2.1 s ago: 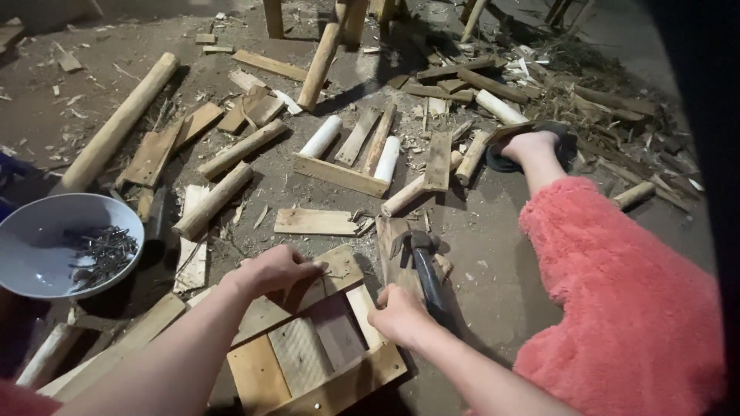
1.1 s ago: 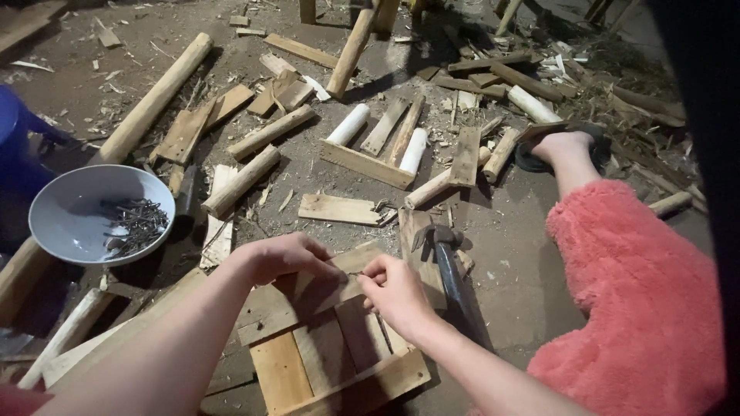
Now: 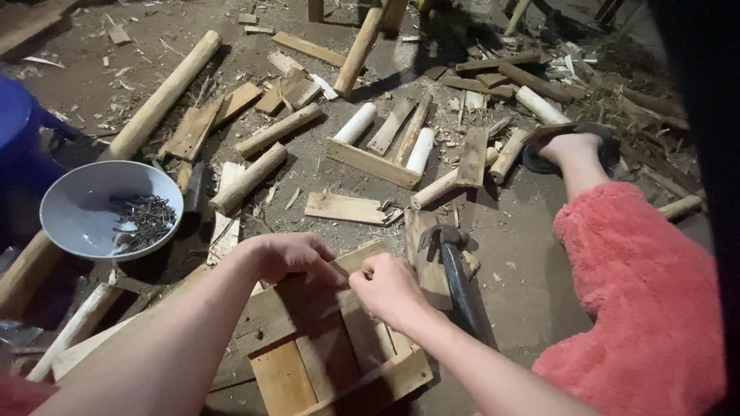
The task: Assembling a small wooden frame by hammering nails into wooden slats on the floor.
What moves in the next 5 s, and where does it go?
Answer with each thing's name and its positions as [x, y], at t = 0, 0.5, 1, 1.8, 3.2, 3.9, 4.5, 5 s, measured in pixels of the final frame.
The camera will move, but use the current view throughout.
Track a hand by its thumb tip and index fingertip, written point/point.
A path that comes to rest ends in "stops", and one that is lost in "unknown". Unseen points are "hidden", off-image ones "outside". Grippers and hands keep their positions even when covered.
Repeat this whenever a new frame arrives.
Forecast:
left hand: [333, 284]/[339, 280] [334, 283]/[341, 277] [335, 286]/[338, 277] [341, 288]/[340, 283] [358, 276]/[339, 274] [360, 253]/[325, 266] [351, 247]/[328, 267] [350, 247]/[327, 268]
right hand: [356, 284]/[364, 302] [357, 280]/[356, 300] [362, 288]/[372, 295] [362, 272]/[356, 296] [381, 299]/[392, 297] [383, 274]/[371, 286] [379, 269]/[369, 296] [379, 270]/[368, 297]

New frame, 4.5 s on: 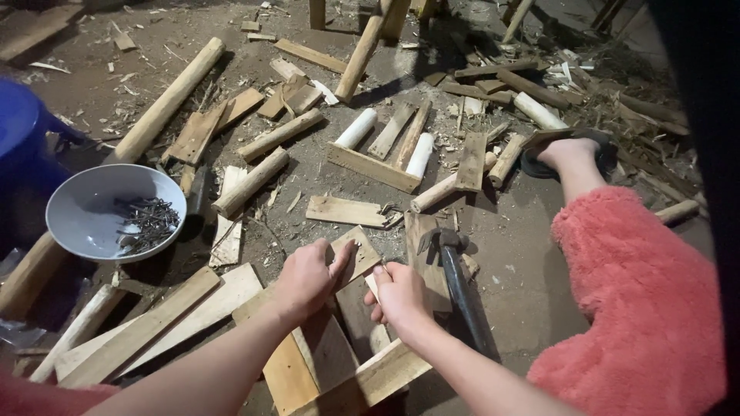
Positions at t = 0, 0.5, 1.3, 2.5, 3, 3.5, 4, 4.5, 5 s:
small slatted wooden frame: [330, 333] [330, 333] [341, 336] [341, 343] [340, 341] [337, 326] [335, 302] [332, 275] [291, 228]
left hand: [352, 247]/[329, 268] [351, 248]/[329, 269] [357, 288]/[340, 249] [357, 279]/[329, 287] [356, 292]/[333, 264] [341, 300]/[323, 257] [317, 258]/[286, 264] [308, 247]/[278, 261] [291, 232]/[255, 252]
right hand: [380, 270]/[369, 296] [380, 270]/[368, 297] [365, 271]/[365, 280] [362, 261]/[367, 284] [366, 264]/[363, 281] [397, 246]/[393, 256] [430, 277]/[461, 267] [426, 258]/[434, 262] [424, 264]/[416, 273]

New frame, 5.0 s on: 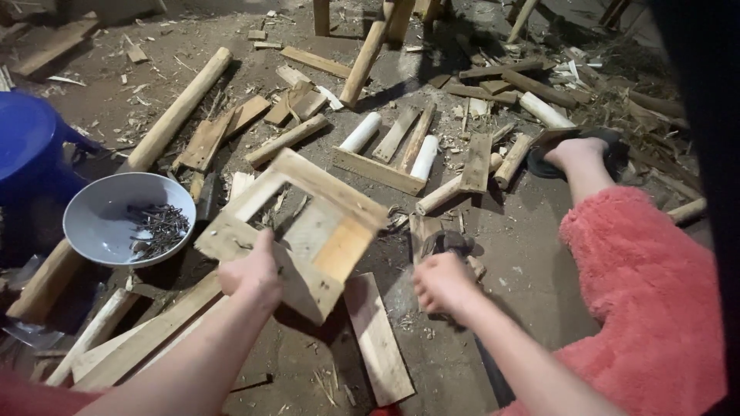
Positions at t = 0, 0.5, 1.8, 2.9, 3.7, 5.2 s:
small slatted wooden frame: [295, 233] [285, 237] [335, 218] [344, 227] [342, 228] [339, 230]
pale wooden slat: [377, 337] [377, 337] [362, 285] [343, 274] [315, 233] [317, 232]
left hand: [294, 237]/[260, 258] [309, 277]/[279, 262] [266, 223]/[303, 242] [315, 258]/[320, 275] [299, 268]/[305, 274] [308, 275]/[315, 278]
right hand: [427, 268]/[419, 277] [354, 300]/[349, 307] [390, 293]/[368, 283] [366, 283]/[375, 279] [375, 267]/[360, 272] [396, 267]/[390, 256]

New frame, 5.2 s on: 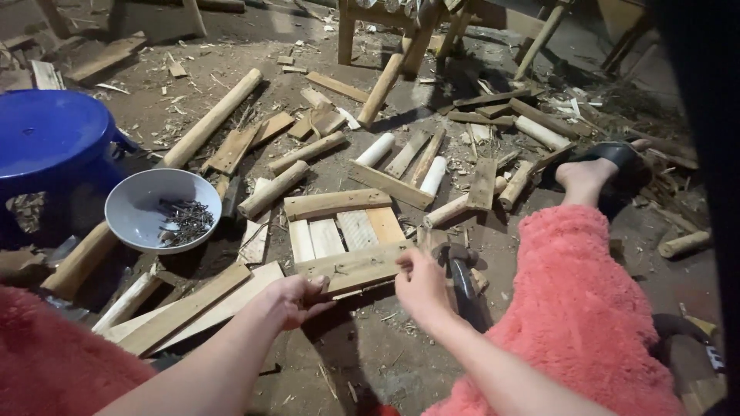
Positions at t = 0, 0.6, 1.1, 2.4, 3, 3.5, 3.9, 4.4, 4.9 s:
small slatted wooden frame: [349, 240] [348, 250] [350, 248] [336, 248] [333, 216] [319, 175] [310, 185] [350, 209] [359, 254]
pale wooden slat: [328, 243] [326, 250] [325, 248] [313, 247] [306, 217] [291, 179] [283, 192] [323, 213] [336, 253]
wide brown scrap board: [434, 248] [434, 248] [434, 248] [434, 248] [429, 259] [473, 246] [450, 242] stops
small wooden block with holes: [479, 280] [479, 280] [479, 280] [479, 280] [479, 280] [479, 280] [453, 298] [365, 316] [355, 325]
left hand: [317, 283]/[324, 287] [317, 289]/[320, 296] [314, 286]/[317, 291] [296, 287]/[295, 294] [289, 245]/[287, 255] [279, 215]/[281, 221] [274, 227]/[276, 228] [312, 257]/[315, 260] [328, 297]/[331, 301]
right hand: [402, 276]/[397, 265] [364, 309]/[357, 311] [359, 306]/[352, 305] [388, 285]/[376, 280] [415, 304]/[459, 274] [511, 263]/[498, 259] [431, 295]/[485, 289] [375, 318]/[370, 317] [368, 327]/[364, 326]

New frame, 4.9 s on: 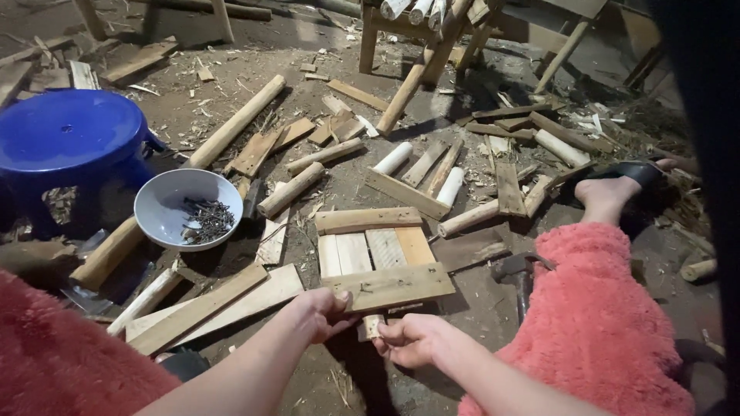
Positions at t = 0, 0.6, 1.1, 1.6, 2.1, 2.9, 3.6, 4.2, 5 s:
left hand: [345, 299]/[348, 302] [338, 310]/[343, 310] [346, 306]/[310, 279] [352, 305]/[343, 290] [348, 282]/[314, 264] [354, 289]/[337, 292] [356, 290]/[337, 294] [354, 290]/[336, 294] [356, 287]/[343, 291]
right hand: [383, 330]/[378, 329] [388, 299]/[393, 301] [378, 312]/[371, 291] [377, 313]/[377, 289] [378, 315]/[384, 278] [432, 289]/[457, 276] [432, 302]/[451, 286] [433, 303]/[441, 292] [437, 299]/[450, 289]

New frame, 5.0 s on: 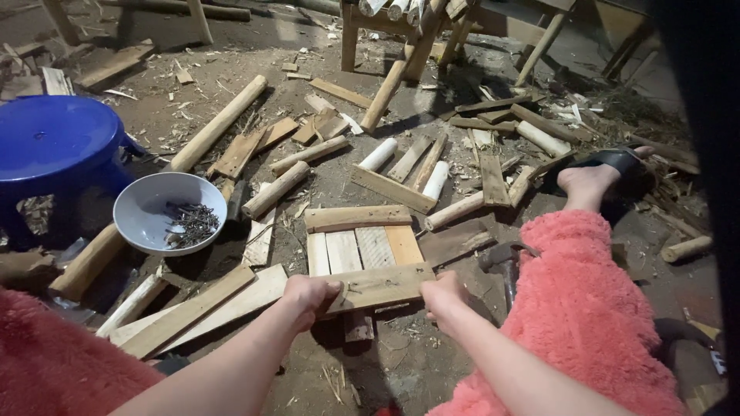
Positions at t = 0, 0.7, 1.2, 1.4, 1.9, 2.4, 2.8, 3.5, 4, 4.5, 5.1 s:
left hand: [342, 285]/[329, 289] [340, 289]/[309, 287] [343, 296]/[348, 281] [352, 294]/[348, 283] [353, 293]/[351, 289] [345, 292]/[349, 292] [346, 292]/[344, 290] [344, 294]/[343, 292] [357, 296]/[344, 293] [353, 297]/[345, 296] [350, 296]/[350, 289]
right hand: [423, 294]/[437, 283] [385, 311]/[358, 290] [383, 315]/[359, 294] [383, 315]/[360, 294] [398, 317]/[363, 298] [396, 319]/[362, 298] [396, 317]/[361, 299] [396, 318]/[361, 297] [394, 318]/[368, 286] [393, 319]/[370, 272] [452, 261]/[455, 250]

